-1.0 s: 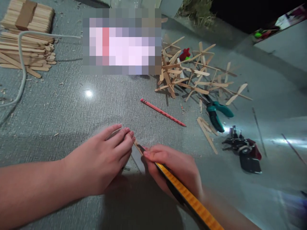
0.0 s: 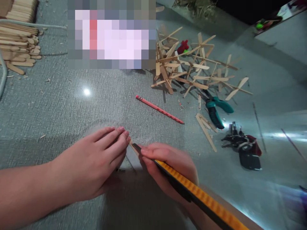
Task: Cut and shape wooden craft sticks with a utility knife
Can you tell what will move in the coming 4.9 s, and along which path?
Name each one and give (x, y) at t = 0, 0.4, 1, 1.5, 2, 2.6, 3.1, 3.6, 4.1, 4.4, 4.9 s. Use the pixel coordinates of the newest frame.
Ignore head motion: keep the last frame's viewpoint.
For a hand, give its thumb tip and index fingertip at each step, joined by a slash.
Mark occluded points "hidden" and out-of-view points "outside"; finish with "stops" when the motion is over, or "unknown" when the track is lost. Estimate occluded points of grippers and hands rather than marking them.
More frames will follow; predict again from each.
yellow and black utility knife: (194, 194) (193, 191) (189, 191) (180, 196) (185, 195) (191, 189) (190, 188) (190, 189) (190, 189) (190, 189) (184, 189)
left hand: (124, 176)/(127, 147) (124, 174)/(127, 147) (124, 173)/(128, 147) (126, 179)/(127, 146) (126, 181)/(128, 146) (126, 183)/(128, 146) (126, 182)/(128, 146) (126, 182)/(128, 145) (126, 181)/(128, 145) (126, 181)/(128, 146) (126, 178)/(130, 145)

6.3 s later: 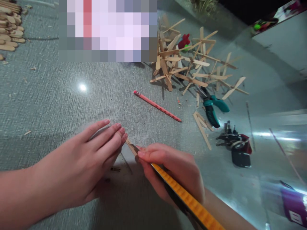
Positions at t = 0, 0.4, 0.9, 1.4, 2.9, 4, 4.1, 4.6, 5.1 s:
yellow and black utility knife: (183, 197) (192, 197) (190, 192) (183, 197) (179, 223) (160, 216) (162, 216) (159, 214) (154, 222)
wooden craft stick: (129, 144) (131, 146) (130, 145) (130, 144) (122, 155) (122, 153) stops
left hand: (115, 174)/(125, 143) (117, 176)/(123, 143) (119, 177)/(125, 144) (115, 174)/(124, 142) (117, 146)/(118, 151) (118, 144)/(117, 155) (117, 143)/(117, 155) stops
right hand: (144, 162)/(140, 167) (147, 162)/(142, 163) (142, 157)/(136, 158) (141, 157)/(134, 163) (139, 177)/(124, 177) (131, 174)/(116, 174) (130, 173)/(114, 173) (132, 173)/(115, 170) (132, 178)/(118, 175)

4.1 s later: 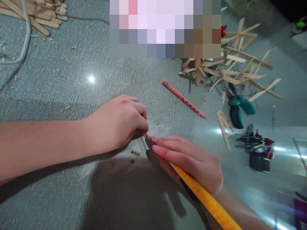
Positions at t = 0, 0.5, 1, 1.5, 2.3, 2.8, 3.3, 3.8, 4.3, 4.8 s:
yellow and black utility knife: (198, 192) (194, 190) (185, 198) (199, 192) (208, 191) (235, 174) (233, 168) (236, 164) (235, 160) (236, 158)
wooden craft stick: (148, 136) (148, 136) (148, 137) (148, 137) (148, 139) (150, 148) (149, 153) (150, 153) (149, 155) (149, 156)
left hand: (143, 127)/(141, 139) (143, 128)/(142, 138) (144, 128)/(143, 138) (143, 130)/(142, 139) (144, 132)/(142, 140) (149, 132)/(145, 141) (148, 135)/(141, 147) (148, 134)/(142, 146) (146, 137)/(142, 146) (148, 139)/(143, 147)
right hand: (155, 155)/(146, 151) (158, 156)/(145, 149) (157, 160)/(144, 155) (159, 156)/(151, 155) (163, 158)/(156, 156) (173, 149)/(165, 150) (165, 151)/(162, 153) (162, 150)/(161, 152) (161, 148)/(160, 151) (159, 149)/(158, 151)

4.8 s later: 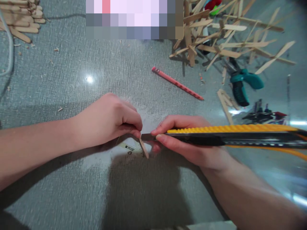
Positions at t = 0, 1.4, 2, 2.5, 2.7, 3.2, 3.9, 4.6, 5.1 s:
yellow and black utility knife: (225, 137) (247, 132) (246, 127) (244, 117) (248, 122) (254, 154) (242, 147) (228, 154) (229, 162)
wooden craft stick: (143, 146) (154, 145) (157, 144) (157, 149) (157, 138) (151, 124) (148, 121) (144, 121) (142, 120)
left hand: (141, 129)/(138, 138) (138, 135)/(147, 147) (141, 137)/(150, 149) (146, 144)/(147, 147) (143, 136)/(146, 138) (138, 118)/(141, 126) (135, 115)/(141, 122) (136, 114)/(141, 123) (136, 112)/(137, 121)
right hand: (152, 138)/(152, 140) (165, 137)/(164, 140) (169, 130)/(168, 135) (182, 112)/(175, 119) (193, 107)/(184, 115) (168, 125)/(165, 124) (166, 127)/(165, 122) (157, 132)/(154, 131) (157, 134)/(152, 135)

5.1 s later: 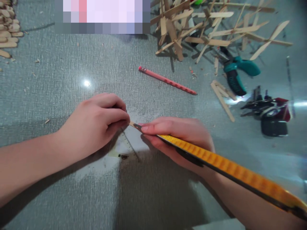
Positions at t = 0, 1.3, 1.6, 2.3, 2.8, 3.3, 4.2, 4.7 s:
yellow and black utility knife: (218, 164) (196, 179) (176, 184) (161, 188) (154, 187) (155, 184) (154, 182) (156, 182)
wooden craft stick: (132, 124) (133, 127) (133, 128) (136, 128) (141, 128) (143, 126) stops
left hand: (124, 117)/(128, 125) (126, 120)/(129, 130) (124, 121)/(129, 133) (125, 121)/(127, 132) (125, 127)/(125, 137) (132, 132)/(126, 139) (130, 131)/(126, 139) (126, 127)/(128, 134)
right hand: (147, 138)/(142, 140) (143, 146)/(136, 148) (139, 144)/(133, 153) (137, 147)/(134, 149) (137, 151)/(135, 150) (138, 149)/(136, 150) (139, 147)/(136, 150) (139, 149)/(135, 148)

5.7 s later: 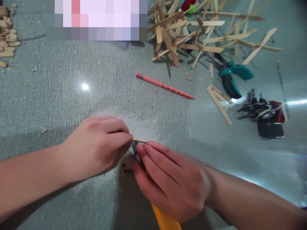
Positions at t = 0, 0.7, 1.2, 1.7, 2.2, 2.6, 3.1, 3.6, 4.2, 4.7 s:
yellow and black utility knife: (159, 203) (153, 203) (155, 201) (144, 159) (152, 132) (144, 135) (142, 135) (190, 103) (189, 109) (195, 129)
wooden craft stick: (139, 141) (144, 141) (141, 134) (135, 113) (129, 108) (127, 105) (103, 83) (128, 108) (131, 115) (131, 116)
left hand: (125, 138)/(128, 148) (134, 150)/(131, 148) (125, 137)/(129, 142) (116, 121)/(121, 121) (111, 115)/(115, 117) (110, 111)/(113, 114) (93, 95)/(97, 103) (109, 104)/(115, 109) (114, 111)/(119, 115) (113, 111)/(119, 113)
right hand: (137, 171)/(134, 165) (142, 181)/(133, 167) (138, 189)/(130, 172) (149, 158)/(130, 149) (156, 138)/(147, 123) (151, 142)/(143, 123) (149, 143)/(142, 123) (194, 112)/(197, 85) (186, 118)/(192, 96) (219, 114)/(188, 102)

